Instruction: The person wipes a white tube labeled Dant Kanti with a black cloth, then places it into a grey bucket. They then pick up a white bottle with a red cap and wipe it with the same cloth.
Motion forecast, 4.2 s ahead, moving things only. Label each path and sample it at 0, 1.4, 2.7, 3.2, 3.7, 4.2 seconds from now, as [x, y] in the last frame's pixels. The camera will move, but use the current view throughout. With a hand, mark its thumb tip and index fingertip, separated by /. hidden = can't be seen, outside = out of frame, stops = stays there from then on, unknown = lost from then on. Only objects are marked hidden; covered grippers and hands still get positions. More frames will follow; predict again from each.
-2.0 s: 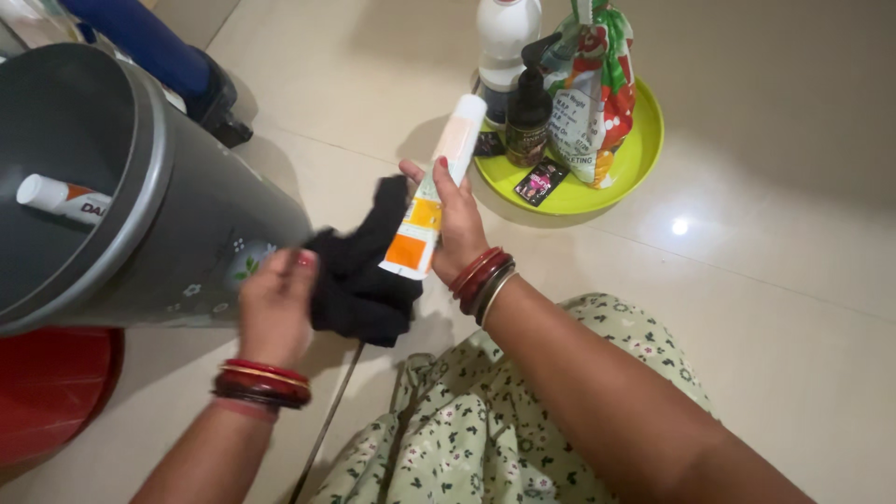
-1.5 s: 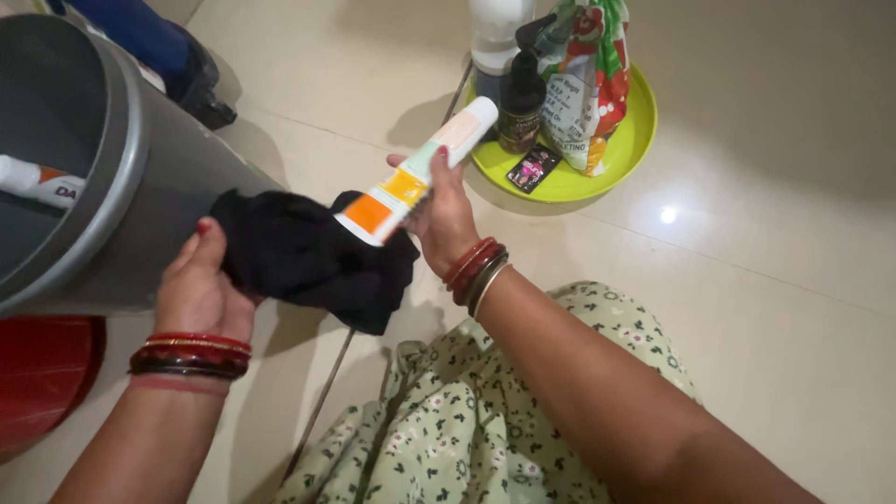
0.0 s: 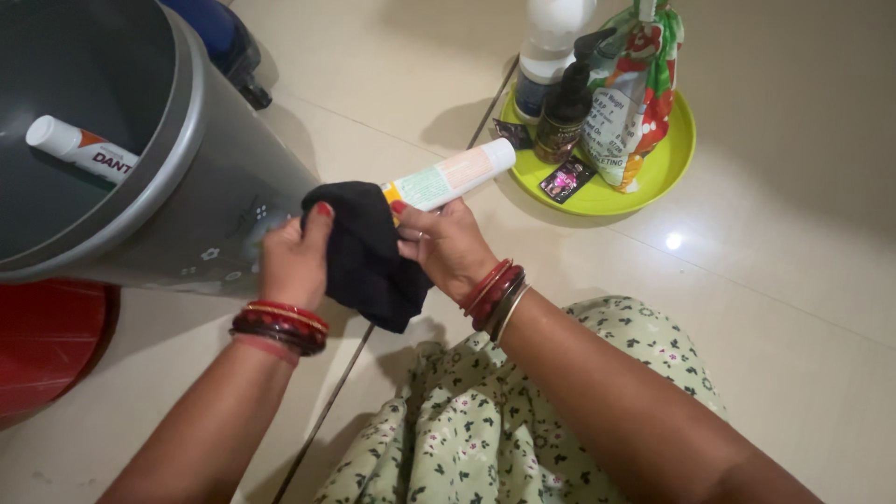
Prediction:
white Dant Kanti toothpaste tube: [427, 188] [457, 177] [413, 274] [380, 258] [373, 252] [385, 265]
black cloth: [364, 255] [334, 252] [443, 231] [334, 232] [288, 246] [367, 220]
left hand: [325, 207]/[340, 226] [240, 184]/[256, 212] [419, 252]/[437, 224] [308, 159]/[311, 188] [255, 140]/[264, 176] [357, 166]/[356, 115]
right hand: [396, 206]/[398, 189] [490, 129]/[439, 152] [382, 207]/[363, 228] [369, 224]/[321, 256] [378, 204]/[334, 230] [387, 208]/[365, 242]

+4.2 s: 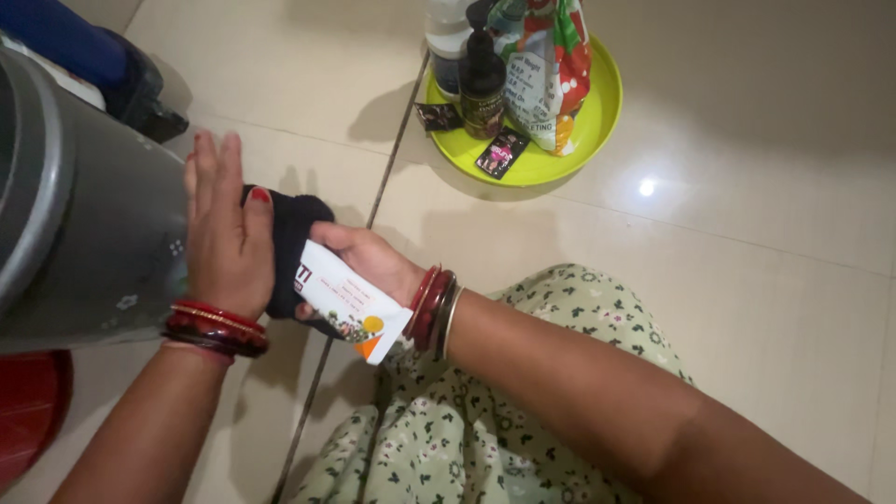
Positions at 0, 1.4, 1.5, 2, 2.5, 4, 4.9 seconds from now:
white Dant Kanti toothpaste tube: [325, 284] [325, 279] [297, 287] [280, 286] [287, 295] [335, 206] [323, 266]
black cloth: [284, 245] [292, 215] [251, 223] [229, 241] [213, 226] [293, 283] [240, 336]
left hand: [259, 191]/[246, 137] [295, 223]/[293, 193] [247, 209]/[254, 198] [181, 195]/[200, 222] [201, 197]/[215, 207] [399, 317]/[398, 255] [219, 199]/[265, 209]
right hand: [316, 225]/[298, 264] [333, 193]/[265, 218] [289, 245]/[252, 228] [304, 309]/[237, 242] [276, 269]/[234, 274] [355, 182]/[309, 174] [297, 226]/[275, 192]

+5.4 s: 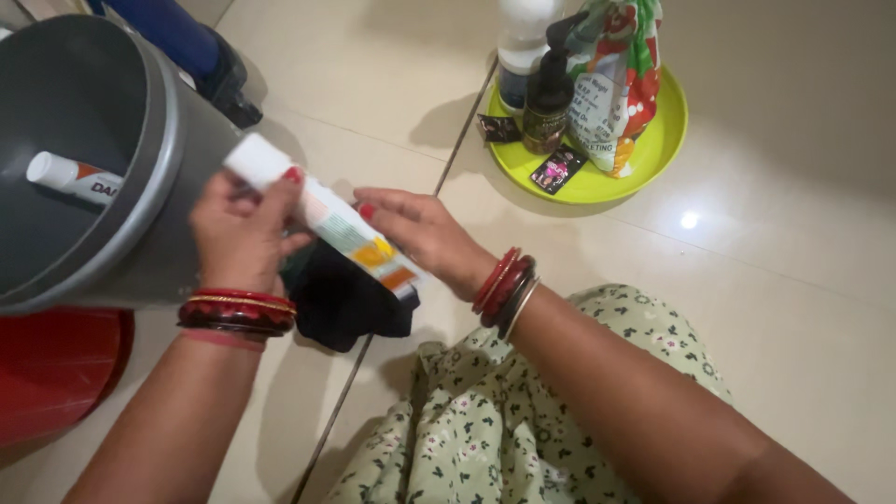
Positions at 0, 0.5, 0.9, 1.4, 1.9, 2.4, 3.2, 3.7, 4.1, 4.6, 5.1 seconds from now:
white Dant Kanti toothpaste tube: [325, 214] [305, 192] [303, 193] [304, 201] [321, 197] [325, 195] [316, 210] [310, 212] [301, 211] [307, 216] [298, 208]
left hand: [292, 176]/[277, 167] [235, 159]/[231, 144] [236, 160]/[230, 144] [245, 158]/[242, 148] [252, 136]/[271, 139] [264, 134]/[274, 134] [273, 125]/[257, 134] [287, 141]/[241, 137] [280, 149]/[262, 153] [278, 154]/[263, 158] [265, 150]/[250, 154]
right hand: [370, 213]/[354, 198] [366, 225]/[358, 196] [366, 222]/[355, 198] [380, 208]/[357, 208] [375, 217]/[340, 232] [372, 222]/[337, 231] [370, 216]/[334, 264] [339, 276]/[328, 238] [338, 263]/[324, 228] [344, 250]/[333, 232] [340, 275]/[336, 218]

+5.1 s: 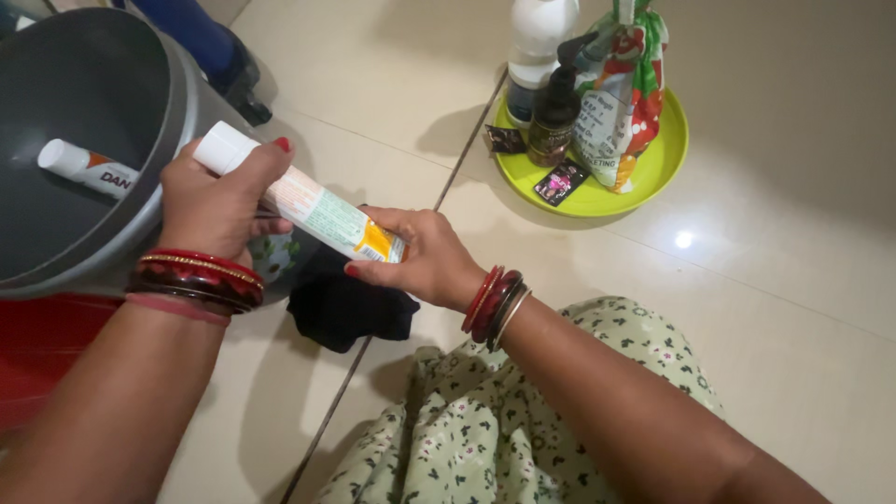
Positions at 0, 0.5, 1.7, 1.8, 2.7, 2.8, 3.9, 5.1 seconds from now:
white Dant Kanti toothpaste tube: [312, 204] [293, 178] [23, 153] [70, 161] [169, 215] [168, 210] [151, 193] [89, 166]
left hand: [285, 147]/[269, 150] [240, 110]/[226, 112] [1, 120]/outside [40, 138]/outside [127, 204]/[136, 184] [126, 202]/[137, 183] [94, 173]/[93, 150] outside
right hand: [351, 272]/[348, 217] [367, 256]/[374, 194] [174, 158]/[171, 89] [169, 161]/[170, 95] [158, 158]/[160, 94] [150, 154]/[153, 89] [149, 149]/[152, 83] [357, 139]/[375, 77]

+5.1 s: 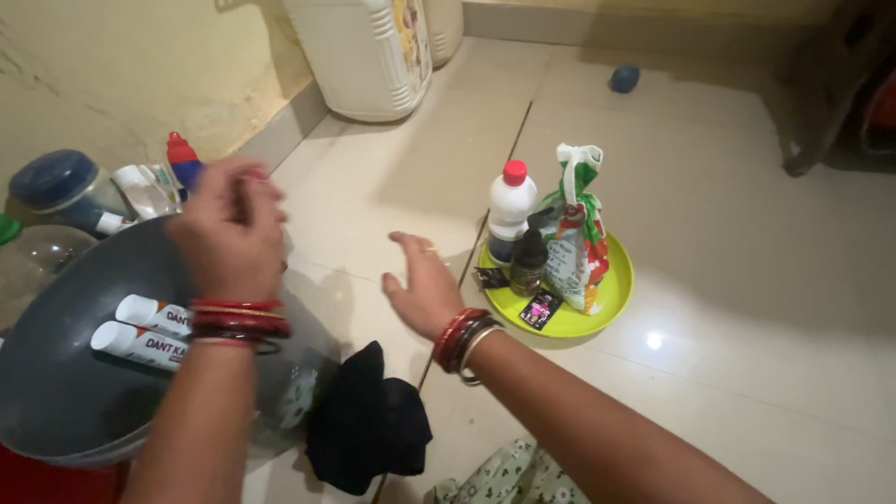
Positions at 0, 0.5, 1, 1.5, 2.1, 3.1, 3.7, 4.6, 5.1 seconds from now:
black cloth: [365, 423] [365, 423] [365, 423] [383, 415] [389, 374] [394, 287] [424, 280] [404, 362] [401, 368]
white bottle with red cap: [510, 213] [502, 215] [496, 217] [443, 270] [442, 312] [398, 321] [416, 313] [411, 323] [410, 325]
left hand: [254, 180]/[261, 174] [393, 231]/[395, 224] [377, 262]/[379, 258] [382, 344]/[363, 331] [366, 341]/[357, 328] [370, 260]/[373, 273] [397, 251]/[396, 263] [387, 273]/[373, 291] [389, 279]/[375, 291]
right hand: [384, 275]/[395, 231] [483, 206]/[527, 137] [492, 194]/[495, 167] [438, 240]/[440, 206] [432, 301]/[441, 261] [395, 345]/[400, 290] [411, 340]/[419, 284] [394, 350]/[390, 289] [391, 354]/[389, 287]

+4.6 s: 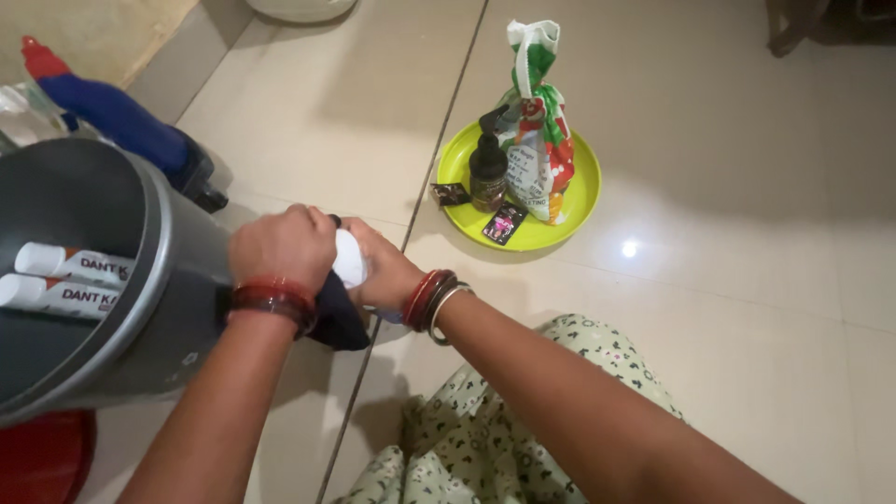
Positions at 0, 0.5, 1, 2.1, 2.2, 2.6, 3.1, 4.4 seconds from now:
black cloth: [330, 305] [326, 312] [296, 311] [337, 177] [370, 176] [401, 198] [380, 212] [248, 266]
white bottle with red cap: [351, 263] [351, 265] [336, 286] [337, 286] [352, 285] [362, 283] [366, 278] [312, 291]
left hand: [314, 209]/[304, 231] [317, 215]/[306, 231] [282, 233]/[270, 253] [303, 177]/[298, 147] [336, 206]/[341, 169] [365, 236]/[372, 205] [361, 261]/[362, 222] [230, 193]/[218, 187]
right hand: [334, 293]/[323, 227] [331, 297]/[322, 225] [331, 326]/[341, 278] [357, 230]/[318, 256] [362, 223]/[324, 248] [362, 222]/[330, 237] [376, 221]/[344, 243] [327, 254]/[300, 263]

